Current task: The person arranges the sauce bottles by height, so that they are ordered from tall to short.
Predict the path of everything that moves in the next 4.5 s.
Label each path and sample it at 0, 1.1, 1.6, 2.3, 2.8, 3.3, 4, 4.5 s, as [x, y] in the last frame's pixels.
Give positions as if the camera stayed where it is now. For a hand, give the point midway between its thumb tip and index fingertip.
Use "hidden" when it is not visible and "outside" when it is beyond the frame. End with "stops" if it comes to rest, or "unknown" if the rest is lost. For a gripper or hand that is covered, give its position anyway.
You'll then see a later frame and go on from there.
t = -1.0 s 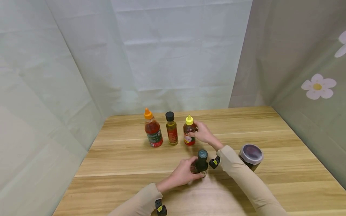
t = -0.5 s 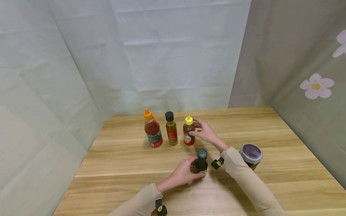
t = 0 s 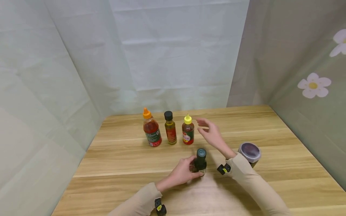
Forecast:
small dark sauce bottle with dark green cap: [201, 163] [200, 163] [200, 164] [201, 163] [201, 164] [201, 163] [201, 153] [205, 142]
left hand: [197, 167] [197, 168] [197, 168] [197, 169] [198, 168] [198, 168] [199, 157] [202, 145]
right hand: [191, 124] [210, 133] [223, 140] [237, 149] [240, 152] stops

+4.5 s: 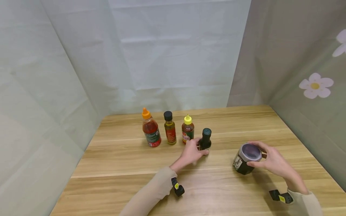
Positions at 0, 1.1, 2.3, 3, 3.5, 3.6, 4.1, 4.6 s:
small dark sauce bottle with dark green cap: [205, 142] [208, 131] stops
dark jar with purple lid: [247, 159] [247, 159] [244, 154] [234, 137] [227, 132] stops
left hand: [202, 146] [203, 135] stops
right hand: [242, 154] [241, 154] [239, 149] [229, 130] [222, 125] stops

